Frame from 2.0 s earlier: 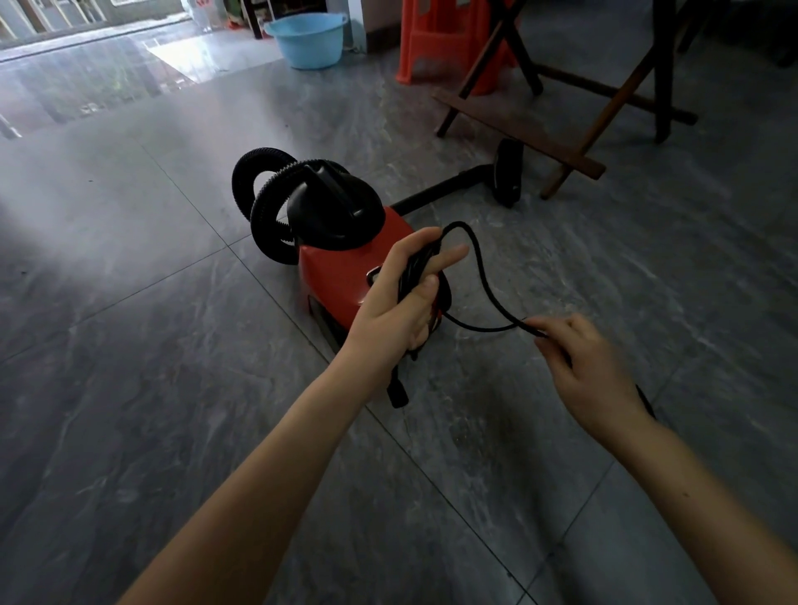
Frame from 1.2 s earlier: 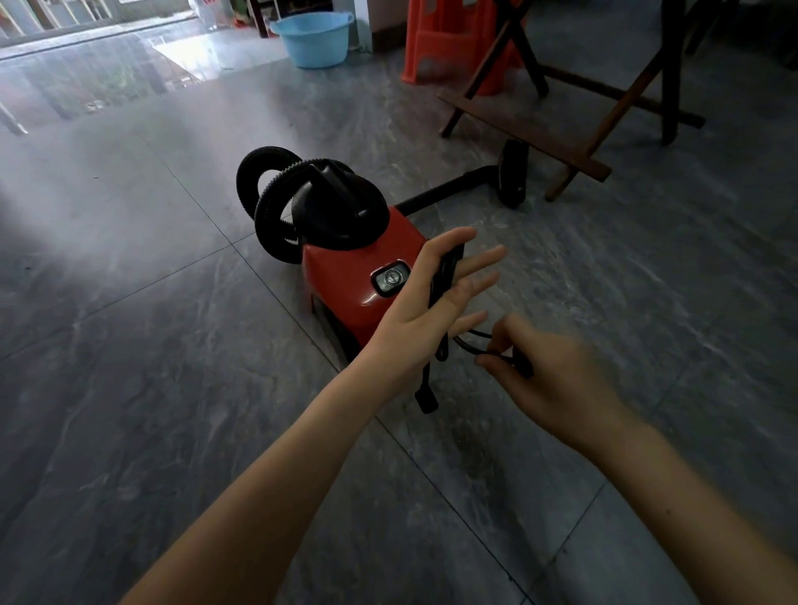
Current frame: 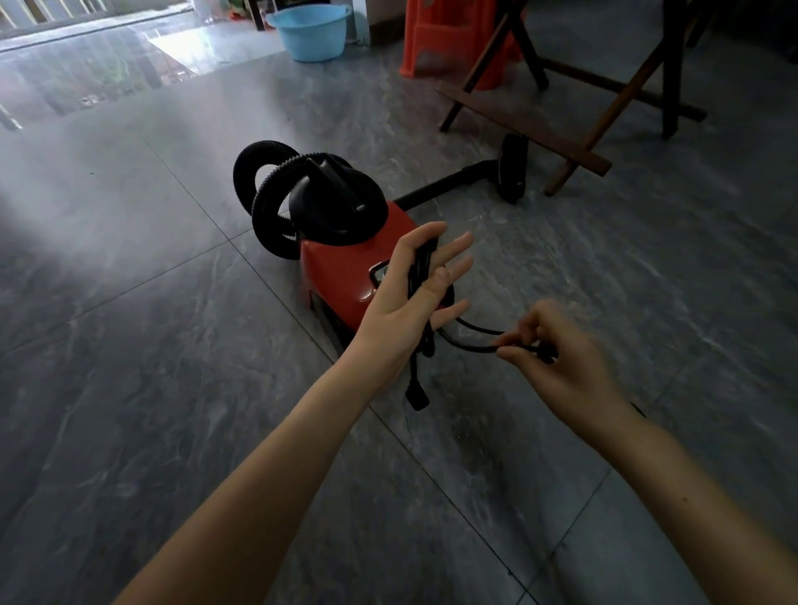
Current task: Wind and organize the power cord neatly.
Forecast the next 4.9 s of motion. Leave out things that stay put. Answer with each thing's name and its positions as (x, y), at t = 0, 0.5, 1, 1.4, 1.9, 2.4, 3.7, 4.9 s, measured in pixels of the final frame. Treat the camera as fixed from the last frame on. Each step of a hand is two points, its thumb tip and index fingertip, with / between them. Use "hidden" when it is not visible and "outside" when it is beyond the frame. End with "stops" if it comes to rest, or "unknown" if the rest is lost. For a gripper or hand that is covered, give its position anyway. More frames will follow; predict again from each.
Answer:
black power cord: (423, 289) (449, 307) (440, 315) (464, 323) (478, 325) (484, 334) (490, 330) (439, 274)
left hand: (442, 270)/(441, 233) (461, 275)/(475, 247) (461, 288)/(464, 254) (497, 329)/(497, 274) (491, 337)/(512, 287) (482, 328)/(476, 270) (491, 311)/(512, 277) (429, 263)/(433, 285)
right hand: (500, 347)/(525, 347) (479, 338)/(498, 331) (504, 321)/(499, 317) (521, 307)/(534, 286) (525, 288)/(502, 275) (523, 282)/(506, 316) (535, 282)/(509, 314) (580, 338)/(564, 360)

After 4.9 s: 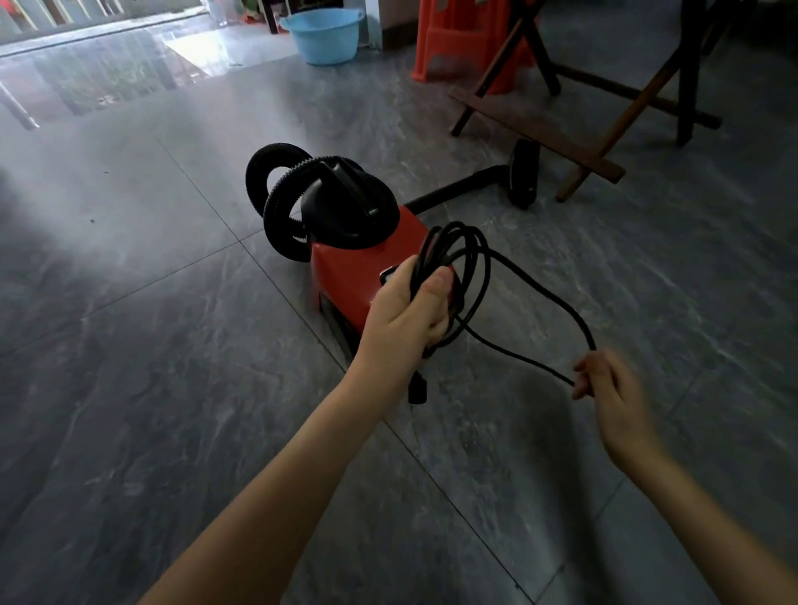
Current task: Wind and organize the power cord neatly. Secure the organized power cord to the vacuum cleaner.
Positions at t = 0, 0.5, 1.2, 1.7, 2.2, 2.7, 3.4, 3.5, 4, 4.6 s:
black power cord: (451, 281) (462, 301) (442, 285) (449, 283) (441, 285) (454, 316) (466, 344) (475, 361) (444, 357) (434, 342)
left hand: (443, 269)/(447, 292) (455, 291)/(463, 294) (421, 268)/(432, 299) (433, 271)/(439, 297) (426, 271)/(437, 292) (461, 296)/(477, 302) (466, 319)/(470, 339) (480, 333)/(485, 354) (445, 330)/(440, 340) (405, 346)/(396, 326)
right hand: (593, 348)/(576, 370) (590, 340)/(579, 322) (569, 341)/(552, 312) (525, 346)/(508, 331) (522, 351)/(519, 340) (506, 375)/(493, 360) (513, 325)/(509, 314) (504, 318)/(504, 298) (481, 327)/(469, 343) (467, 306)/(458, 315)

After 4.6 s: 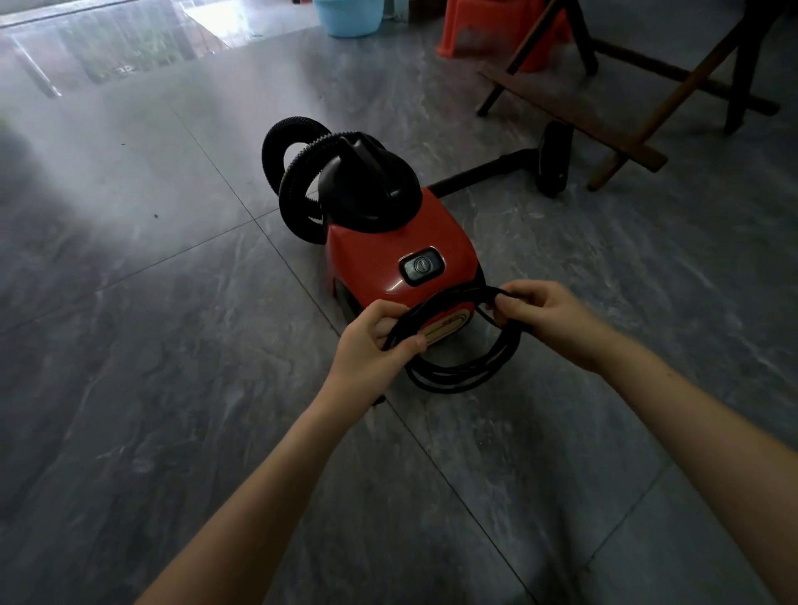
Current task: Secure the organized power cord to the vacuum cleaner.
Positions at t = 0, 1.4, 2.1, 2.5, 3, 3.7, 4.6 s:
black power cord: (454, 337) (448, 331) (445, 331) (437, 336) (401, 350) (394, 352) (396, 357)
red and black vacuum cleaner: (389, 242) (389, 242) (389, 242) (391, 242) (366, 246) stops
left hand: (423, 339)/(414, 317) (413, 333)/(393, 314) (418, 340)/(416, 324) (411, 342)/(412, 328) (361, 346)/(362, 335) (355, 346)/(344, 343) (352, 348)/(344, 352)
right hand: (492, 300)/(482, 309) (497, 299)/(492, 282) (484, 289)/(468, 283) (480, 300)/(463, 299) (441, 314)/(428, 315) (437, 319)/(426, 309) (438, 322)/(433, 329)

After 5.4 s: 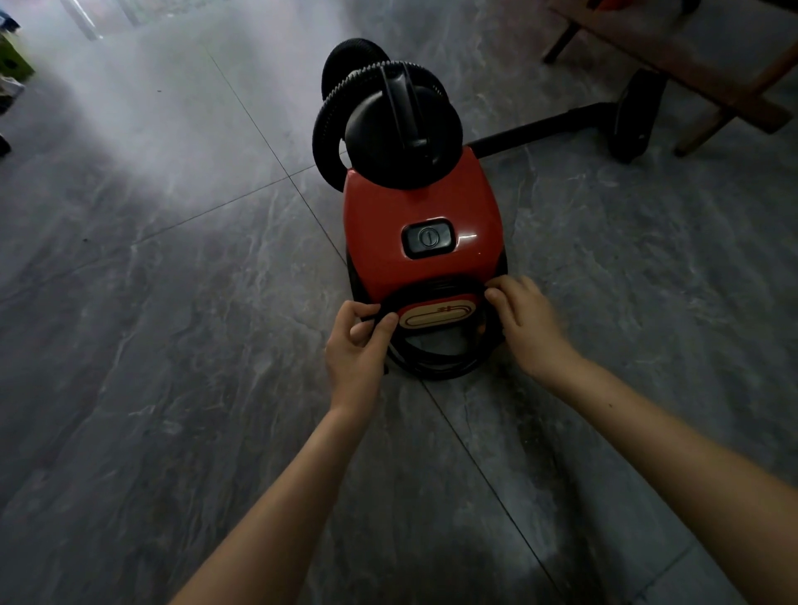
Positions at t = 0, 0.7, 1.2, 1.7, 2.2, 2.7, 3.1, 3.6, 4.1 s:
left hand: (391, 316)/(382, 318) (388, 319)/(382, 318) (390, 326)/(385, 328) (392, 331)/(383, 318) (395, 331)/(386, 321) (396, 328)/(388, 316) (391, 320)/(385, 306) (391, 322)/(386, 307) (396, 318)/(391, 304)
right hand: (494, 285)/(481, 285) (491, 288)/(485, 290) (490, 294)/(498, 308) (494, 308)/(490, 283) (490, 309)/(491, 283) (497, 302)/(495, 287) (497, 301)/(485, 280) (492, 304)/(486, 281) (484, 298)/(476, 276)

